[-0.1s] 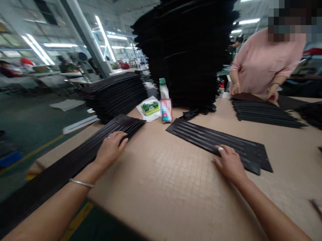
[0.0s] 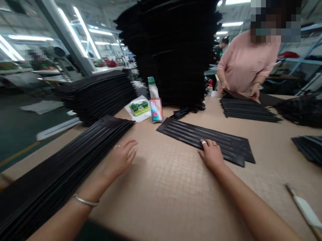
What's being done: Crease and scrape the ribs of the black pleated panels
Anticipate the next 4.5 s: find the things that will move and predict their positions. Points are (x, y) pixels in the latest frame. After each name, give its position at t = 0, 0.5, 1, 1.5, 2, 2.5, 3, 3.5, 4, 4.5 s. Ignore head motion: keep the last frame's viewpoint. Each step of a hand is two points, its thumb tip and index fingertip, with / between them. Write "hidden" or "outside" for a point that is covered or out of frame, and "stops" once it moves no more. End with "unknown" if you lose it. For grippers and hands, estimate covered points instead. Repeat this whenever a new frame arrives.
black ribbed panel: (199, 139) (209, 164) (221, 214) (218, 212) (215, 210) (207, 209) (216, 209) (216, 211) (209, 209) (224, 216)
left hand: (138, 146)/(138, 142) (185, 169)/(191, 163) (201, 206)/(203, 187) (203, 194)/(203, 185) (191, 190)/(192, 183) (164, 184)/(164, 176) (157, 187)/(166, 180) (158, 187)/(166, 177) (160, 185)/(165, 175) (197, 204)/(202, 191)
right hand: (200, 150)/(201, 142) (211, 181)/(206, 174) (233, 235)/(221, 217) (209, 194)/(205, 187) (207, 192)/(206, 186) (260, 202)/(257, 198) (186, 189)/(179, 179) (174, 184)/(173, 182) (253, 201)/(251, 194) (228, 215)/(220, 194)

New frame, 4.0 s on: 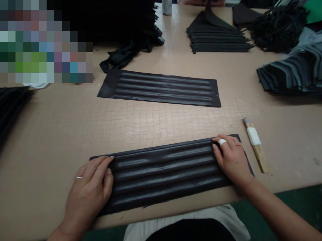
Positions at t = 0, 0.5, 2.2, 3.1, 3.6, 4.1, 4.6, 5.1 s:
black ribbed panel: (171, 173) (186, 173) (156, 181) (132, 193) (132, 202) (129, 205) (133, 200) (139, 192)
left hand: (111, 170)/(115, 156) (160, 172)/(164, 157) (83, 199)/(88, 183) (58, 213)/(65, 203) (75, 198)/(73, 187) (81, 193)/(85, 183) (92, 190)/(89, 180) (94, 189)/(97, 188)
right hand: (213, 146)/(211, 141) (190, 168)/(183, 154) (153, 197)/(143, 181) (97, 186)/(105, 180) (91, 177)/(99, 179) (87, 189)/(90, 189) (87, 192)/(93, 192) (105, 179)/(107, 178)

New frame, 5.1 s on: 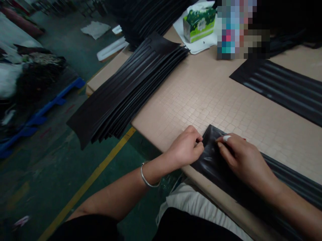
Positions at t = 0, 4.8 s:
black ribbed panel: (259, 184) (257, 148)

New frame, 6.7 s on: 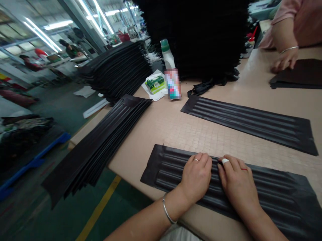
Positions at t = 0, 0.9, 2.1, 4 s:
black ribbed panel: (224, 187) (215, 184) (212, 184) (230, 178)
left hand: (210, 167)/(212, 162) (166, 158)/(172, 151) (196, 163)/(202, 156) (162, 147)/(162, 138)
right hand: (220, 166)/(219, 161) (174, 155)/(173, 154) (240, 170)/(237, 164) unknown

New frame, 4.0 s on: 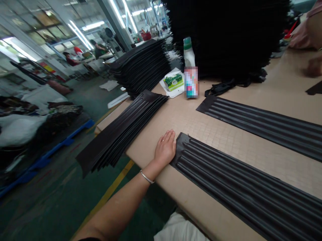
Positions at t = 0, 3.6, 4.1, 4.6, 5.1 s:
black ribbed panel: (241, 184) hidden (262, 175) (228, 176) (230, 186)

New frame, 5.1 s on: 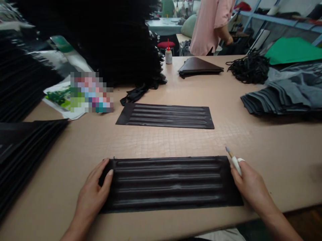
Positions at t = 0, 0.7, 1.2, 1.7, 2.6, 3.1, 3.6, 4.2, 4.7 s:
black ribbed panel: (169, 183) (156, 177) (177, 185) (178, 185) (182, 185) (174, 188) (182, 187) (178, 181) (175, 187)
wooden-handled scraper with white tape: (237, 167) (224, 165) (170, 157) (138, 160) (191, 158) (204, 163) (217, 169) (158, 177) (240, 174)
right hand: (230, 167)/(233, 171) (219, 166)/(221, 169) (168, 160)/(159, 149) (130, 164)/(126, 162) (169, 165)/(164, 164) unknown

